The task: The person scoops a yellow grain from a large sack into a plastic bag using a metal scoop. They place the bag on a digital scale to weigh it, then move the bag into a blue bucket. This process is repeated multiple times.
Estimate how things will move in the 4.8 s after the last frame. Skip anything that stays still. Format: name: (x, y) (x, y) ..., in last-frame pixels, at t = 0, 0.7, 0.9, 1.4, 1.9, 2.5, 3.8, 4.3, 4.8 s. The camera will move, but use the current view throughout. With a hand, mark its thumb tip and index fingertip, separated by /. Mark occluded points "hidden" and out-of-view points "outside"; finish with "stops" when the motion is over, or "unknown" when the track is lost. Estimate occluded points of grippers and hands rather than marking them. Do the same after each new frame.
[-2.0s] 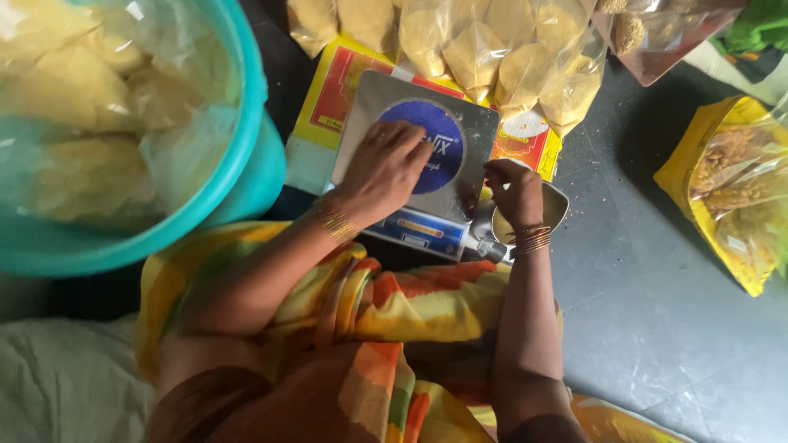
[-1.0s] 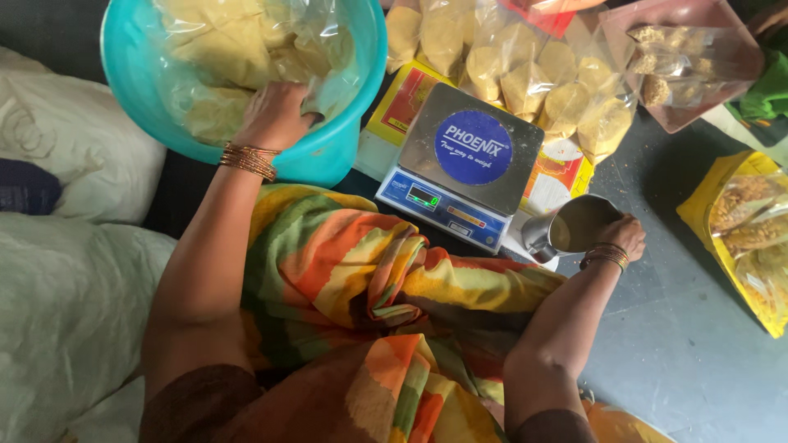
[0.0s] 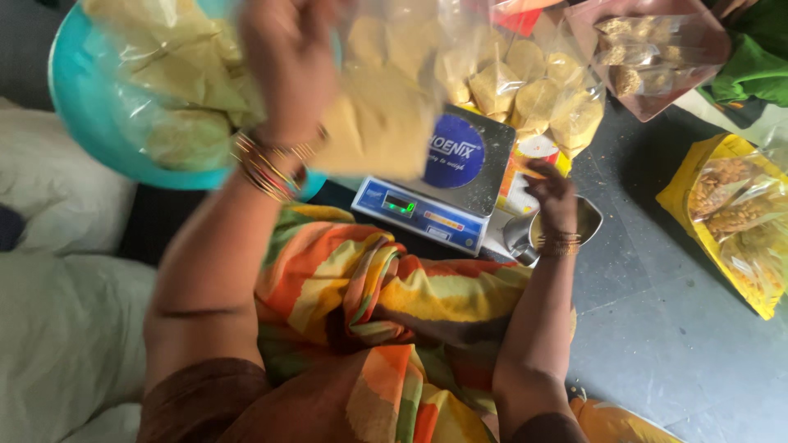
clear plastic bag of yellow grain: (369, 123) (437, 167) (440, 171) (431, 163) stops
left hand: outside/(324, 23) (412, 136)/(419, 147) (428, 159)/(434, 157) (391, 150)/(405, 148) (400, 149)/(412, 151) (400, 152)/(414, 142) (274, 107)/(266, 87) (287, 128)/(269, 131) (307, 139)/(286, 120)
right hand: (527, 181)/(532, 161) (435, 203)/(454, 160) (441, 202)/(457, 161) (449, 190)/(454, 155) (459, 183)/(455, 165) (467, 170)/(456, 156) (518, 171)/(514, 164) (463, 191)/(466, 179) (474, 230)/(479, 227)

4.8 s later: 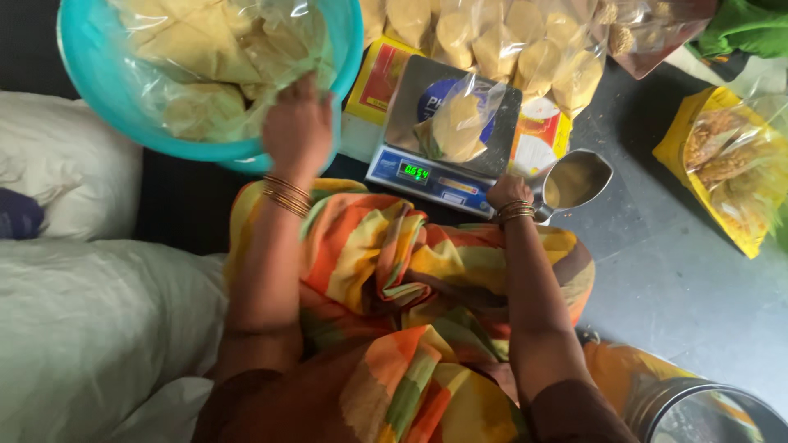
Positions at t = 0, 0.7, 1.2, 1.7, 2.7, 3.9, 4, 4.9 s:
left hand: (337, 97)/(314, 79) (421, 247)/(418, 216) (396, 211)/(396, 209) (391, 214)/(390, 214) (457, 308)/(478, 291) (441, 320)/(456, 289) (439, 310)/(453, 280) (419, 151)/(413, 126)
right hand: (495, 188)/(500, 186) (441, 218)/(446, 213) (447, 218)/(447, 214) (447, 218)/(446, 215) (444, 235)/(444, 227) (427, 236)/(435, 229) (425, 240)/(432, 230) (432, 215)/(429, 206)

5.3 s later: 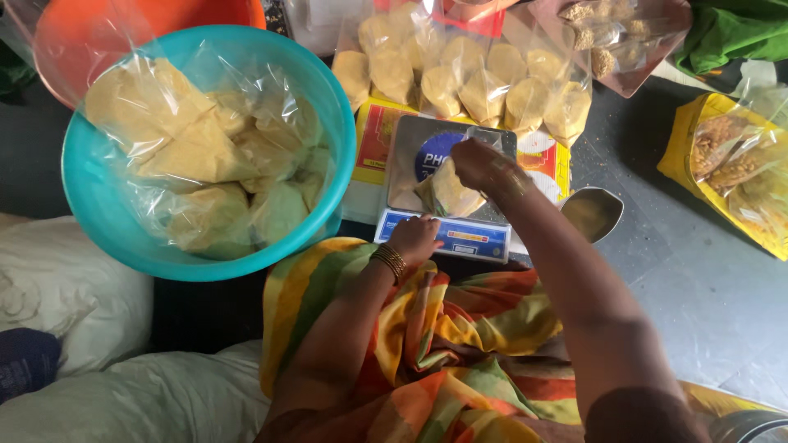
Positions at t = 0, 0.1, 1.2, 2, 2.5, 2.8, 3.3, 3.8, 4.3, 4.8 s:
clear plastic bag of yellow grain: (451, 187) (451, 187) (451, 187) (451, 187) (457, 182) (455, 182) (456, 181) (462, 179) (462, 184) (468, 182)
left hand: (441, 243)/(432, 227) (443, 243)/(438, 221) (430, 220)/(418, 207) (428, 221)/(417, 212) (447, 214)/(432, 181) (448, 212)/(439, 177) (438, 200)/(434, 185) (420, 201)/(420, 192) (419, 197)/(420, 190) (431, 196)/(432, 189)
right hand: (463, 166)/(461, 165) (459, 180)/(458, 168) (515, 126)/(510, 123) (594, 197)/(594, 190) (485, 167)/(479, 161) (442, 196)/(433, 181) (469, 167)/(471, 155) (583, 126)/(575, 132) (626, 187)/(620, 192) (588, 194)/(592, 188)

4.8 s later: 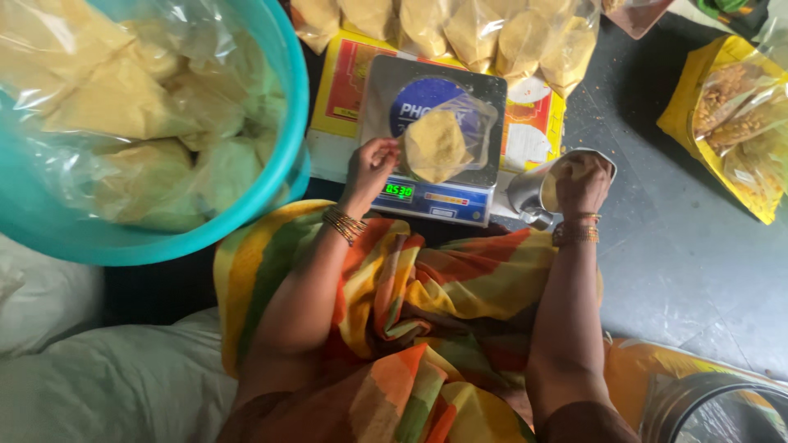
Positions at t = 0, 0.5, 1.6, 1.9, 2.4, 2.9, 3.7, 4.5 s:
left hand: (397, 156)/(399, 148) (402, 171)/(410, 162) (378, 153)/(379, 142) (384, 157)/(386, 146) (415, 169)/(407, 148) (389, 154)/(394, 141) (382, 150)/(388, 142) (407, 173)/(411, 169)
right hand: (568, 163)/(572, 156) (427, 151)/(425, 136) (581, 173)/(580, 168) (564, 151)/(558, 142) (425, 164)/(418, 132) (444, 132)/(440, 122) (557, 141)/(556, 130) (431, 145)/(431, 132)

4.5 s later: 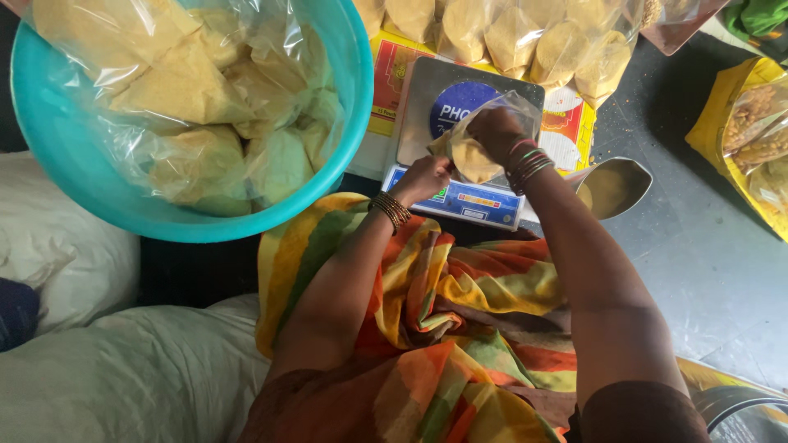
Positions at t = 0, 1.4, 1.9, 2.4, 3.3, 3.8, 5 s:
clear plastic bag of yellow grain: (477, 148) (484, 145) (461, 149) (480, 149) (479, 148) (474, 152) (504, 178)
left hand: (447, 175)/(450, 170) (438, 152)/(441, 147) (440, 174)/(438, 177) (429, 158)/(431, 155) (428, 152)/(429, 146) (429, 147)/(432, 141) (427, 157)/(427, 155)
right hand: (471, 147)/(471, 135) (545, 158)/(541, 144) (457, 165)/(457, 155) (573, 147)/(571, 134) (551, 156)/(543, 132) (510, 178)/(515, 174) (533, 193)/(531, 202)

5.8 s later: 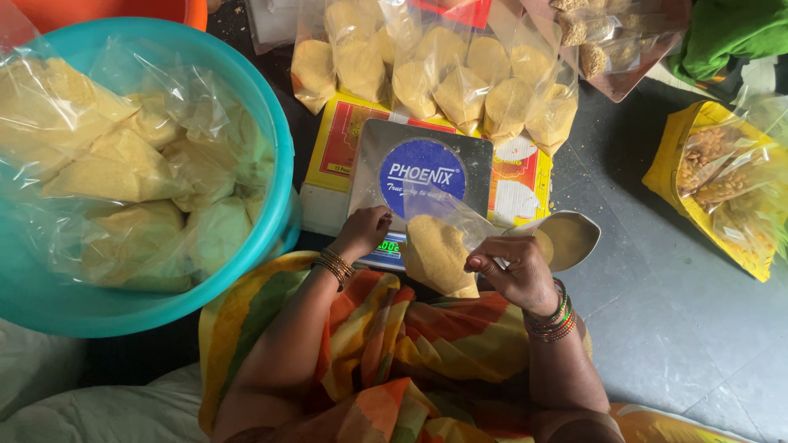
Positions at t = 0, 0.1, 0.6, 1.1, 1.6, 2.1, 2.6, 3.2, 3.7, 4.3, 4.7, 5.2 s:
clear plastic bag of yellow grain: (441, 250) (441, 253) (449, 251) (508, 217) (498, 53) (472, 74) stops
clear plastic bag of yellow grain: (55, 113) (55, 113) (55, 113) (55, 113) (55, 113) (55, 113) (55, 113) (82, 106) (61, 101) (293, 182) (417, 210) (415, 207)
left hand: (388, 221)/(390, 217) (389, 221)/(391, 217) (388, 220)/(390, 216) (389, 222)/(392, 218) (392, 224)/(392, 220) (393, 217)/(393, 213) (356, 230)/(361, 219) outside outside (196, 86)/(214, 97) (394, 186)/(398, 188) (378, 196)/(390, 195)
right hand: (471, 259)/(472, 264) (470, 260)/(471, 265) (477, 256)/(477, 261) (538, 155)/(545, 167) (513, 63)/(509, 67) (467, 176)/(466, 171) (523, 229)/(543, 201) (514, 236)/(509, 226) (506, 238)/(498, 231) (489, 232)/(484, 225) (481, 230)/(475, 224) (487, 201)/(476, 190)

